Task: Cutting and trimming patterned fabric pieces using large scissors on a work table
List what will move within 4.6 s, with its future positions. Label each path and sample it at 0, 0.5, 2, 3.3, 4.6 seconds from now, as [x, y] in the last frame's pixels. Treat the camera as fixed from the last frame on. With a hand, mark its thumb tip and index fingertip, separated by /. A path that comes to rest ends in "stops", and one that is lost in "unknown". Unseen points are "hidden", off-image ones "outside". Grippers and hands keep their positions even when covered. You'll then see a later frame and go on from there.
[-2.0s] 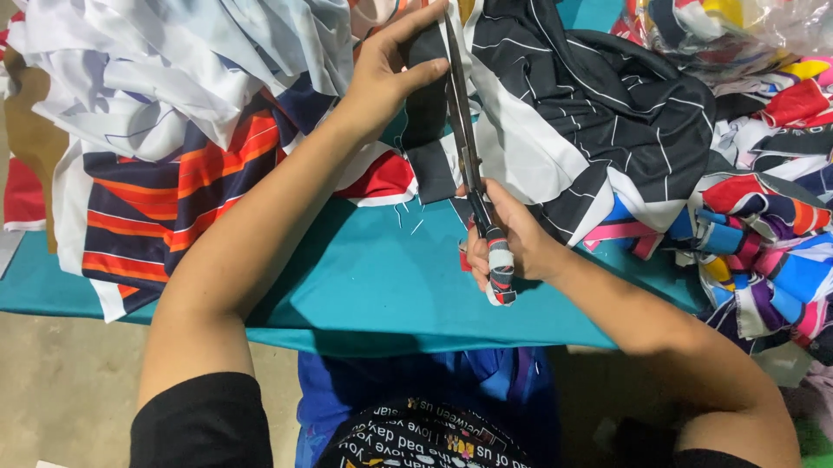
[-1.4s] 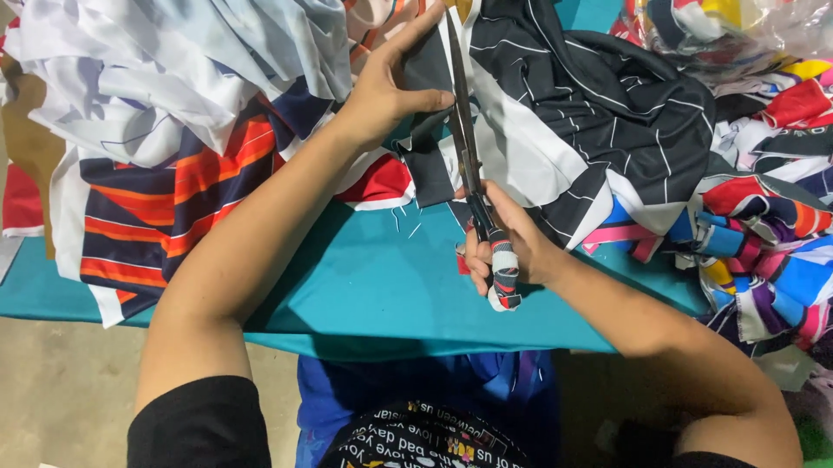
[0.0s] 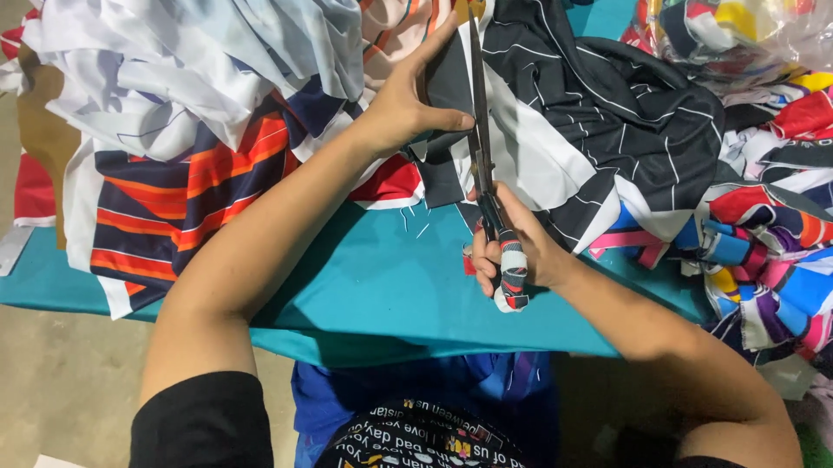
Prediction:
left hand: [472, 125]/[460, 17] [476, 125]/[463, 16] [451, 68]/[454, 13] [465, 117]/[450, 9] [463, 106]/[458, 16]
right hand: [485, 248]/[468, 212] [479, 249]/[470, 213] [471, 231]/[462, 206] [477, 249]/[467, 209] [478, 254]/[468, 209]

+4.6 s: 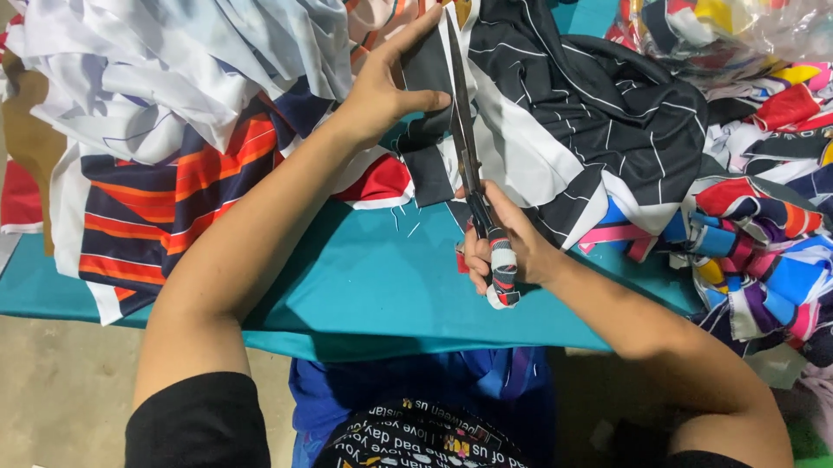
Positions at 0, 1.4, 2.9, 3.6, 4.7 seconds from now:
left hand: [449, 101]/[442, 12] [452, 114]/[444, 11] [443, 77]/[441, 13] [456, 105]/[448, 9] [457, 111]/[446, 8]
right hand: [468, 248]/[457, 204] [462, 234]/[455, 199] [463, 221]/[454, 197] [461, 252]/[455, 201] [463, 253]/[453, 198]

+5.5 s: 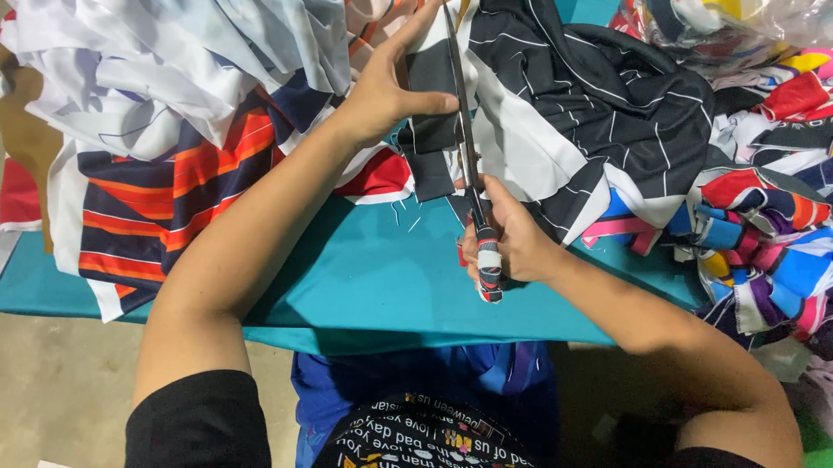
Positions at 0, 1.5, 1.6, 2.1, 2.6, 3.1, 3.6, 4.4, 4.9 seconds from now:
left hand: [456, 101]/outside [450, 61]/[462, 60] [453, 61]/[472, 58] [454, 56]/[487, 66] [454, 57]/[490, 75] [453, 60]/[488, 68] [448, 63]/[452, 66] [454, 67]/[466, 59] [457, 69]/[476, 65]
right hand: [461, 251]/[453, 193] [489, 235]/[462, 193] [494, 236]/[465, 194] [485, 240]/[465, 199] [469, 237]/[463, 196] [466, 242]/[462, 195] [471, 232]/[462, 193] [470, 235]/[462, 192] [466, 240]/[460, 190]

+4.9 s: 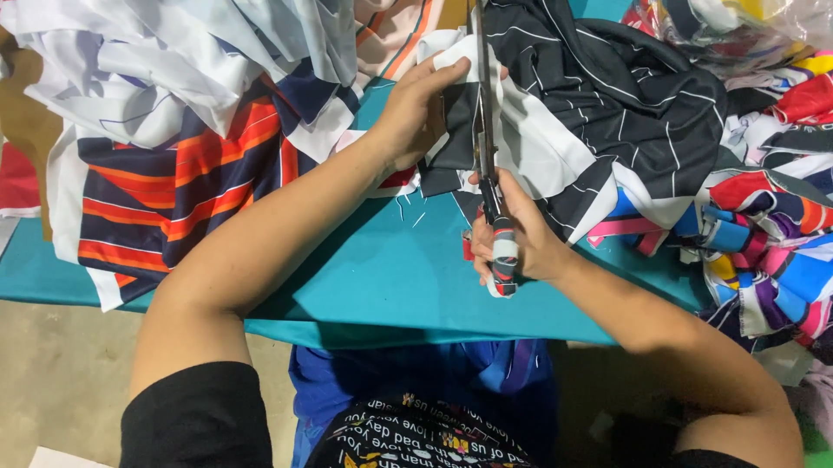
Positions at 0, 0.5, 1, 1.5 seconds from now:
left hand: [467, 63]/[486, 60] [472, 72]/[493, 65] [475, 76]/[493, 70] [478, 81]/[495, 76]

